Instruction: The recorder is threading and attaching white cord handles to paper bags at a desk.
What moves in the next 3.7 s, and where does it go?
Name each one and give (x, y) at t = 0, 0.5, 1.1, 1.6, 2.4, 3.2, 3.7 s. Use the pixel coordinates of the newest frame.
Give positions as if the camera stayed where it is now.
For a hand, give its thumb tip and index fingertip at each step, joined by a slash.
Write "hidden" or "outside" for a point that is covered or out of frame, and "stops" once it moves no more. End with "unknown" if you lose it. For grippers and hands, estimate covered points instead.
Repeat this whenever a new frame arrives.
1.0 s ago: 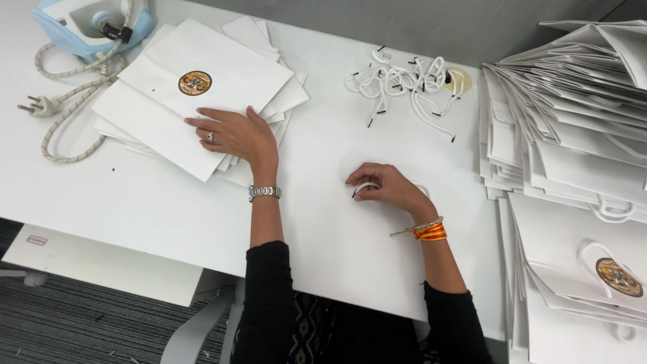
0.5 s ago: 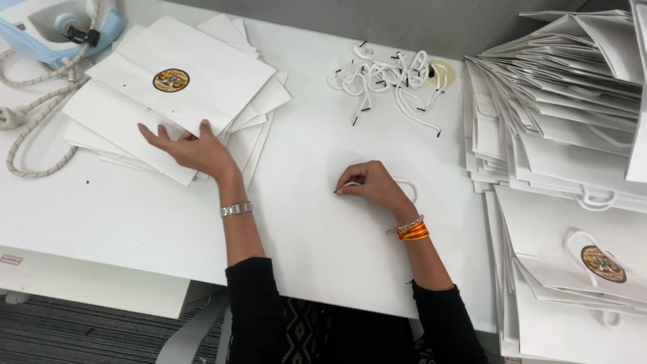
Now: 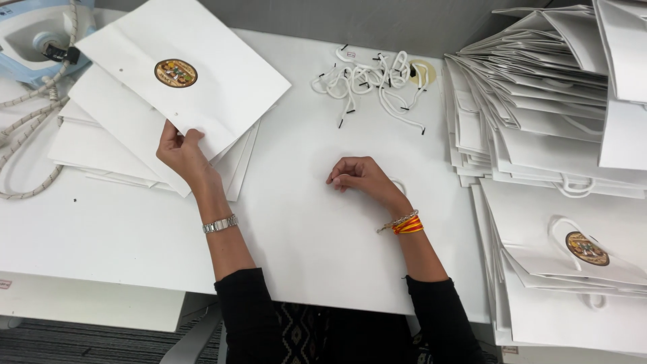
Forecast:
white paper bag with round logo: (180, 81) (263, 87) (339, 223) (362, 213) stops
white cord handle with black tips: (396, 183) (385, 187) (413, 177) (397, 181) (390, 182) (390, 183) (383, 184)
left hand: (200, 134)/(186, 107) (224, 139)/(223, 114) (283, 189)/(300, 180) (321, 182)/(321, 184) (315, 186)/(321, 189) (315, 185)/(319, 188) (316, 182)/(320, 182)
right hand: (336, 181)/(333, 181) (369, 148)/(364, 147) (419, 133)/(418, 125) (342, 179)/(340, 178) (330, 188)/(331, 186) stops

